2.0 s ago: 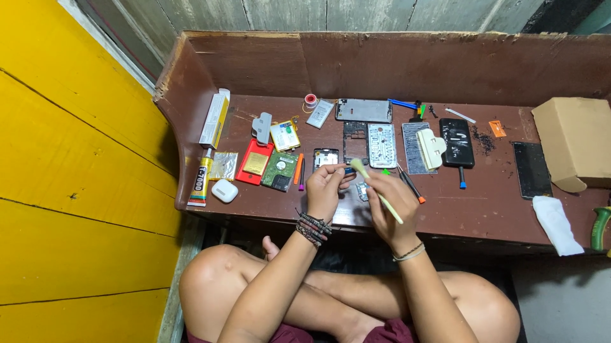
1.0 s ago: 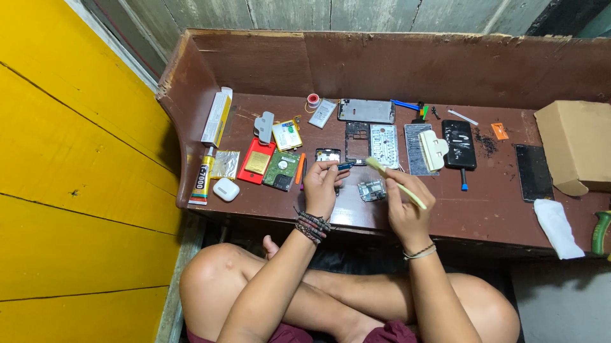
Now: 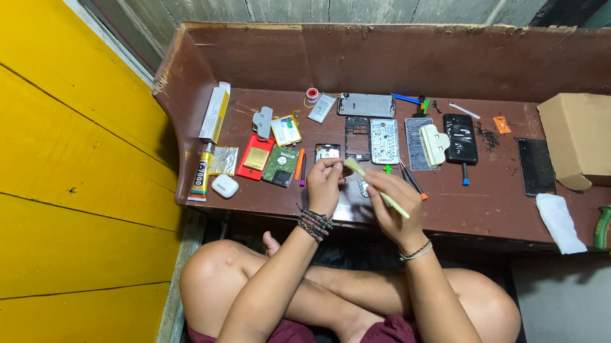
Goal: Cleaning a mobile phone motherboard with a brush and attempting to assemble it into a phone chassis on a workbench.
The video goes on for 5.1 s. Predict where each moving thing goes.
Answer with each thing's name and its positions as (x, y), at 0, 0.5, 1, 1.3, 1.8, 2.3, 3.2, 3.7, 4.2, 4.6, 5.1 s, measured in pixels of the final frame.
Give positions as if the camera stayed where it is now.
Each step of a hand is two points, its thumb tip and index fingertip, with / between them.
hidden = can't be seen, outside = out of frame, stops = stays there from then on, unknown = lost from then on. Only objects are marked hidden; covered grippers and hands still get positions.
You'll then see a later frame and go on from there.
pale green cleaning brush: (376, 188) (372, 186) (387, 183) (379, 183) (391, 179) (391, 178) (355, 199) (356, 186) stops
small blue circuit board: (344, 166) (340, 164) (343, 161) (341, 163) (341, 161) (338, 154) (327, 147) (327, 148) (331, 153) (325, 161) (321, 158)
left hand: (338, 165)/(342, 161) (334, 163)/(337, 159) (332, 162)/(337, 156) (336, 163)/(340, 159) (332, 162)/(336, 156) (324, 155)/(331, 146) (310, 149)/(317, 138) (313, 149)/(319, 139) (320, 150)/(322, 136) (318, 155)/(320, 143) (321, 160)/(320, 144)
right hand: (367, 184)/(362, 178) (366, 185)/(362, 182) (377, 180)/(373, 175) (373, 181)/(369, 176) (385, 176)/(379, 171) (383, 175)/(381, 170) (351, 232)/(346, 192) (369, 219)/(353, 190) (344, 172)/(341, 150) (336, 165)/(331, 159) (333, 166)/(332, 157)

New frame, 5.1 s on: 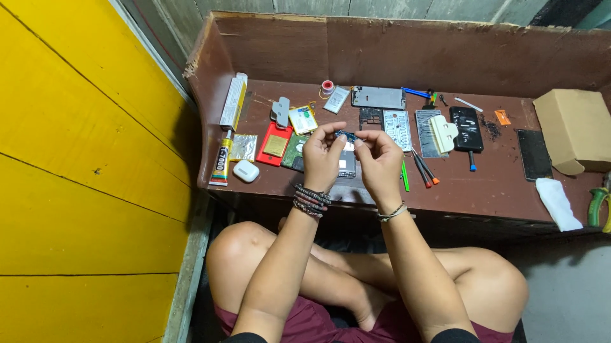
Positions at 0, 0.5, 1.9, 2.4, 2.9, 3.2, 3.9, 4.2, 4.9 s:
small blue circuit board: (347, 135) (349, 134) (351, 133) (353, 133) (353, 133) (352, 133) (355, 139) (358, 141) (361, 143)
left hand: (346, 137)/(345, 123) (351, 139)/(348, 119) (354, 138)/(353, 121) (353, 137)/(351, 120) (353, 137)/(351, 119) (353, 139)/(350, 120) (355, 145)/(355, 127) (357, 148)/(361, 128) (358, 150)/(366, 131)
right hand: (357, 143)/(356, 134) (361, 139)/(359, 130) (362, 142)/(366, 128) (361, 141)/(367, 127) (359, 141)/(365, 128) (359, 143)/(363, 129) (364, 150)/(360, 146) (365, 155)/(362, 152) (369, 154)/(368, 154)

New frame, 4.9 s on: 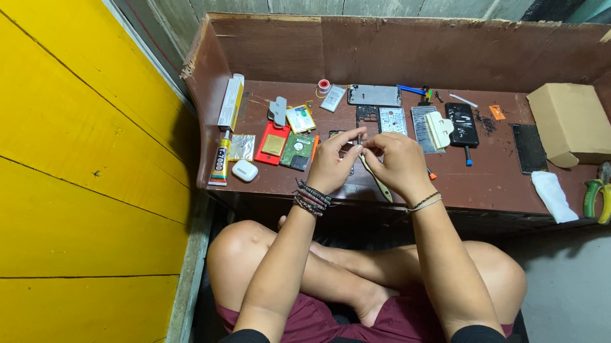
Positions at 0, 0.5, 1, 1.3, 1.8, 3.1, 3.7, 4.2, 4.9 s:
small blue circuit board: (360, 140) (363, 141) (358, 138) (356, 135) (354, 139) (361, 166) stops
black phone chassis: (341, 148) (341, 148) (341, 148) (341, 148) (341, 148) (341, 148) (341, 148) (349, 156) (345, 159)
left hand: (358, 147)/(364, 128) (359, 149)/(366, 130) (356, 142)/(361, 122) (354, 137)/(358, 119) (352, 139)/(354, 124) (331, 170)/(333, 159) (333, 167)/(333, 163) (341, 164)/(343, 128) (341, 161)/(338, 119)
right hand: (368, 151)/(367, 151) (368, 152)/(368, 152) (371, 149)/(365, 146) (372, 149)/(365, 139) (362, 154)/(362, 141) (356, 167)/(357, 160) stops

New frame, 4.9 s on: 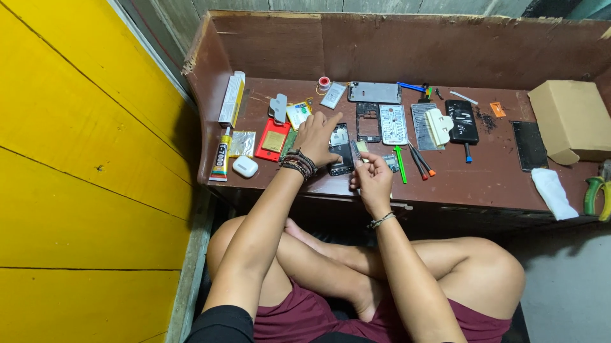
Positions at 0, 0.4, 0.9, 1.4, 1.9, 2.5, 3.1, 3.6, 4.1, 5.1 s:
small blue circuit board: (364, 160) (367, 156) (378, 133) (359, 127) (364, 130) (363, 130) (355, 138) (360, 133) (362, 136) (357, 141)
black phone chassis: (339, 150) (331, 156) (344, 136) (342, 171) (339, 174) (333, 169) (330, 176) (326, 172) (326, 169) (330, 172)
left hand: (341, 158)/(338, 116) (335, 142)/(331, 125) (336, 130)/(330, 109) (350, 171)/(348, 147) (347, 166)/(352, 150) (344, 164)/(347, 133) (346, 159)/(349, 129) (344, 156)/(346, 129) (346, 159)/(347, 127) (347, 154)/(352, 129)
right hand: (358, 162)/(360, 156) (365, 158)/(367, 152) (377, 144)/(380, 138) (359, 140)/(362, 129) (365, 143)/(366, 131) (367, 146)/(370, 134) (366, 151)/(365, 139) stops

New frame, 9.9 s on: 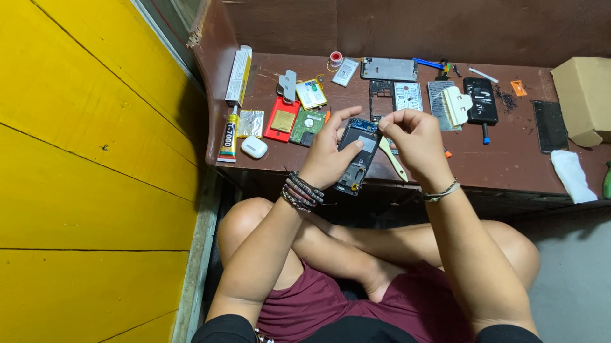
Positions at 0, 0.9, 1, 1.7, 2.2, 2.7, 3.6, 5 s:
small blue circuit board: (364, 126) (358, 130) (358, 130) (362, 130) (360, 138) stops
left hand: (359, 144)/(362, 107) (360, 143)/(358, 117) (359, 143)/(359, 118) (360, 148)/(357, 125) stops
right hand: (382, 127)/(381, 125) (378, 140)/(374, 128) (380, 142)/(375, 129) (379, 145)/(377, 140) (375, 149)/(372, 147) (379, 149)/(378, 148) (382, 151)/(376, 150) (377, 151)/(376, 150)

